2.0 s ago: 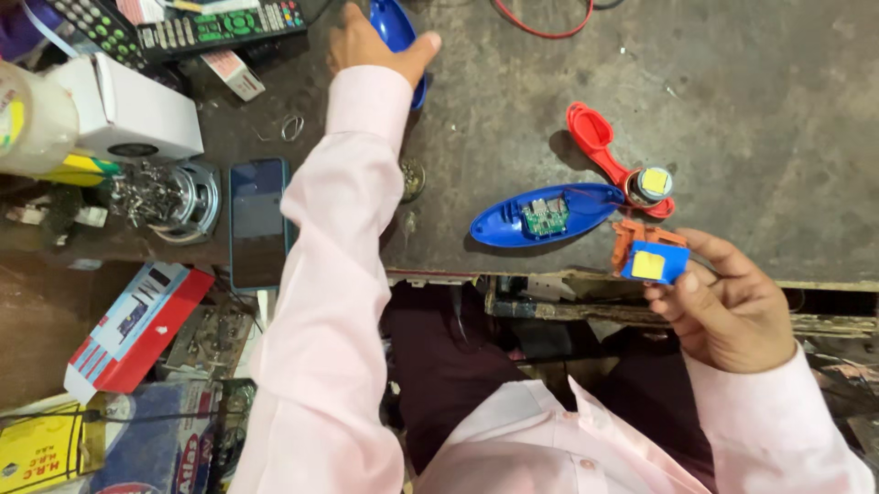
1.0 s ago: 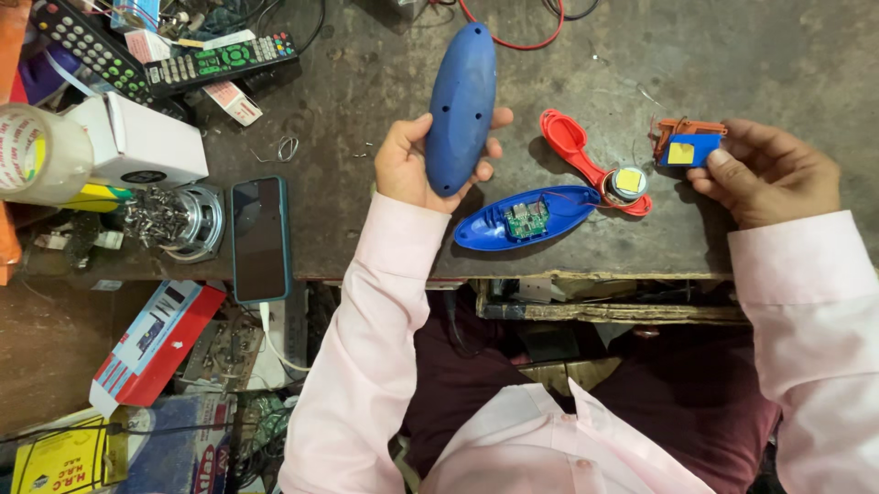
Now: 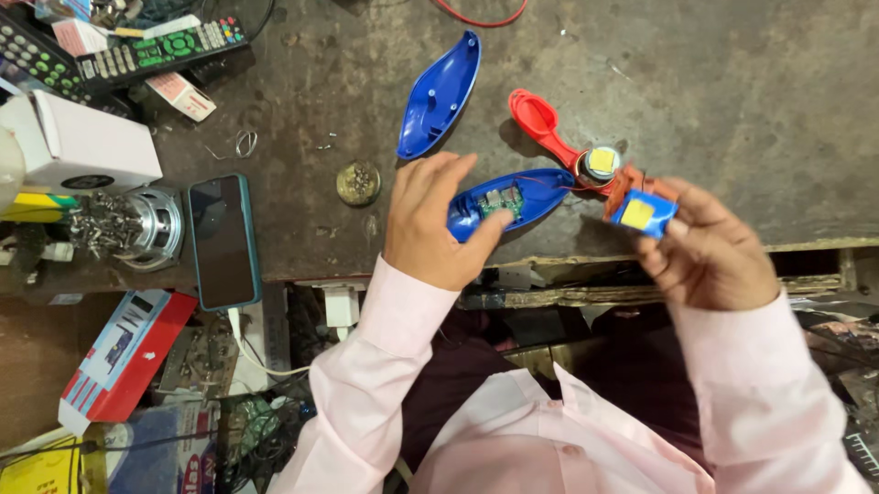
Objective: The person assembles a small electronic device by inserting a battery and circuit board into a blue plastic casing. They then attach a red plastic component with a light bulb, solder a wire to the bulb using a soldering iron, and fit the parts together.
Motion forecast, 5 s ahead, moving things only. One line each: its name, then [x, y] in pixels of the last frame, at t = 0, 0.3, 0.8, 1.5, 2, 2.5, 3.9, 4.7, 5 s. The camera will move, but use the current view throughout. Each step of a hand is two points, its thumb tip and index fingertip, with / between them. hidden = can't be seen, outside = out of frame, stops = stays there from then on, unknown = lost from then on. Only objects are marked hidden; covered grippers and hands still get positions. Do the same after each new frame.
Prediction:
blue casing half with circuit board: [505, 203] [513, 203] [523, 205] [528, 209] [531, 186] [531, 186] [516, 214] [516, 209] [519, 207]
blue battery on orange holder: [641, 207] [635, 233] [590, 228] [591, 220] [581, 221] [592, 228] [529, 206] [525, 203] [603, 198]
left hand: [504, 214]/[471, 156] [509, 240]/[484, 166] [525, 250]/[493, 182] [529, 256]/[500, 186] [575, 249]/[545, 206] [539, 213]/[538, 213] [517, 253]/[493, 196] [515, 248]/[495, 192] [523, 248]/[496, 190]
right hand: [680, 226]/[669, 182] [676, 251]/[654, 212] [611, 262]/[609, 211] [612, 250]/[605, 207] [611, 241]/[596, 206] [627, 234]/[583, 193] [521, 239]/[548, 186] [518, 235]/[553, 186] [645, 192]/[596, 177]

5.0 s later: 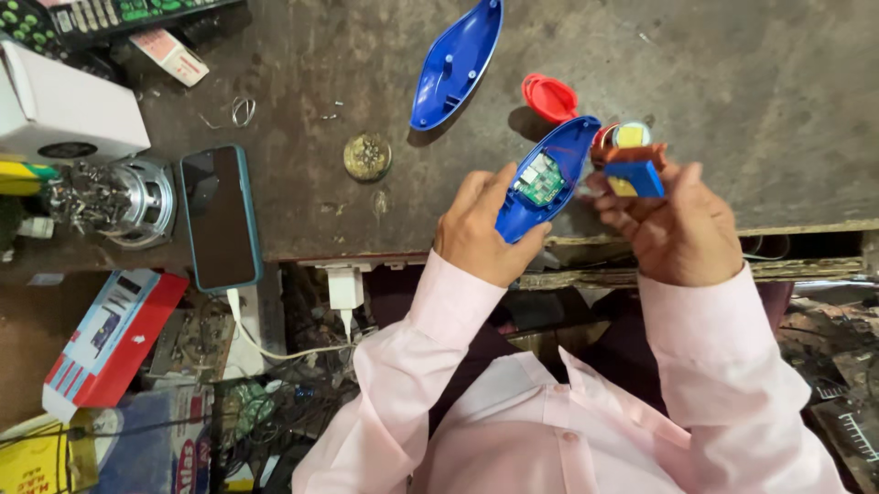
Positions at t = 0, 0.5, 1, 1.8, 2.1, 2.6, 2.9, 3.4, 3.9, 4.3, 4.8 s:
blue casing half with circuit board: [544, 181] [538, 175] [534, 180] [535, 179] [535, 180] [534, 181] [536, 179] [530, 189] [529, 190] [526, 187] [543, 176]
blue battery on orange holder: [633, 173] [566, 179] [545, 174] [545, 174] [540, 174] [544, 174] [543, 175] [542, 180] [540, 183] [539, 183] [546, 176]
right hand: [683, 167]/[625, 150] [577, 193]/[582, 163] [569, 168]/[567, 155] [575, 155]/[571, 158] [570, 160]/[565, 160] [577, 162]/[571, 158] [575, 165]/[569, 161] [571, 175]/[560, 143] [555, 212]/[537, 161] [550, 217]/[536, 160] [585, 215]/[607, 159]

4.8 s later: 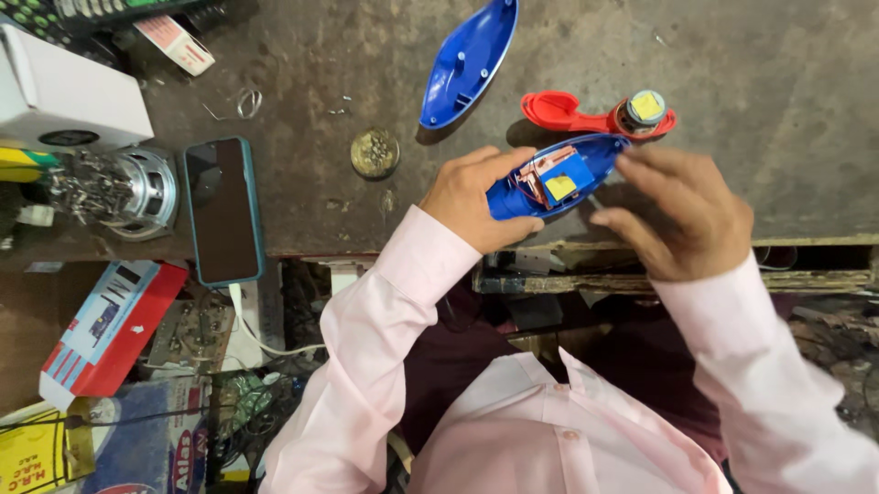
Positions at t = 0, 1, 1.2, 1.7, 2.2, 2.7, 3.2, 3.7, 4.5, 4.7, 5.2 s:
blue casing half with circuit board: [554, 177] [598, 171] [596, 174] [577, 188] [547, 190] [547, 190] [546, 188] [546, 189] [557, 189] stops
blue battery on orange holder: [556, 177] [598, 169] [593, 170] [578, 186] [550, 189] [550, 189] [548, 188] [551, 189] [562, 189] [569, 186] [566, 182]
red plastic panel with round speaker: [597, 115] [597, 115] [597, 115] [597, 115] [597, 115] [593, 119] [582, 116] [587, 107] [618, 186] [615, 188] [603, 182]
left hand: [534, 226]/[531, 148] [590, 183]/[584, 155] [584, 184]/[583, 158] [554, 129]/[566, 156] [410, 155]/[404, 155] [502, 235]/[468, 143] [517, 220]/[495, 153] [518, 229]/[502, 174] [556, 244]/[527, 215] [553, 237]/[540, 218] [543, 230]/[540, 200]
right hand: [594, 217]/[618, 161] [604, 204]/[625, 171] [601, 207]/[611, 175] [599, 209]/[619, 162] [632, 197]/[672, 145] [651, 137]/[649, 74] [608, 139]/[588, 92] [642, 142]/[613, 95] [591, 229]/[628, 171] [583, 233]/[624, 170] [591, 247]/[616, 164]

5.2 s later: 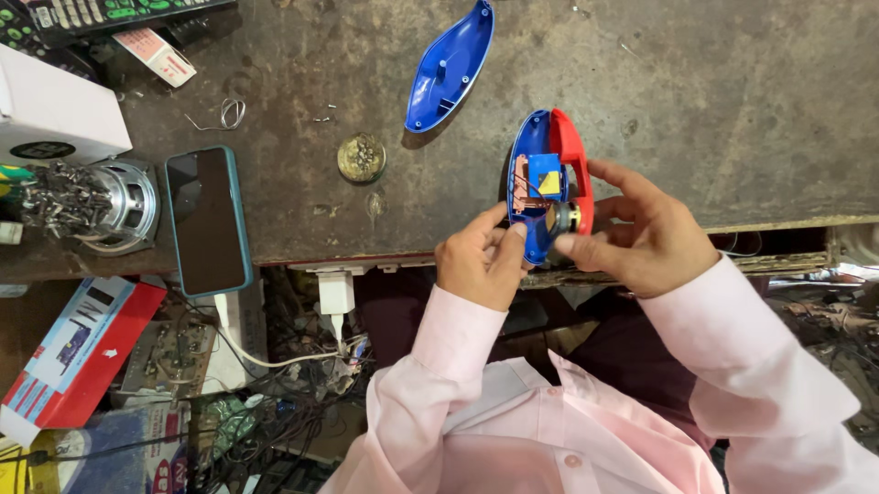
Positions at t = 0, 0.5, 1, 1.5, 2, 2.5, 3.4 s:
blue casing half with circuit board: [534, 187] [537, 186] [536, 190] [529, 189] [535, 168] [615, 129] [473, 155]
blue battery on orange holder: [540, 180] [543, 181] [541, 185] [536, 181] [549, 162] [645, 124] [475, 165]
red plastic panel with round speaker: [573, 182] [569, 186] [569, 188] [554, 185] [532, 170] [569, 134] [458, 181]
left hand: [520, 229]/[515, 202] [524, 232]/[515, 199] [526, 235]/[519, 203] [517, 231]/[521, 205] [496, 202]/[512, 179] [527, 147]/[560, 126] [433, 164]/[437, 122]
right hand: [567, 241]/[584, 164] [570, 224]/[582, 167] [576, 225]/[579, 158] [553, 229]/[561, 156] [577, 210]/[559, 165] [657, 102]/[601, 105] [538, 210]/[535, 147]

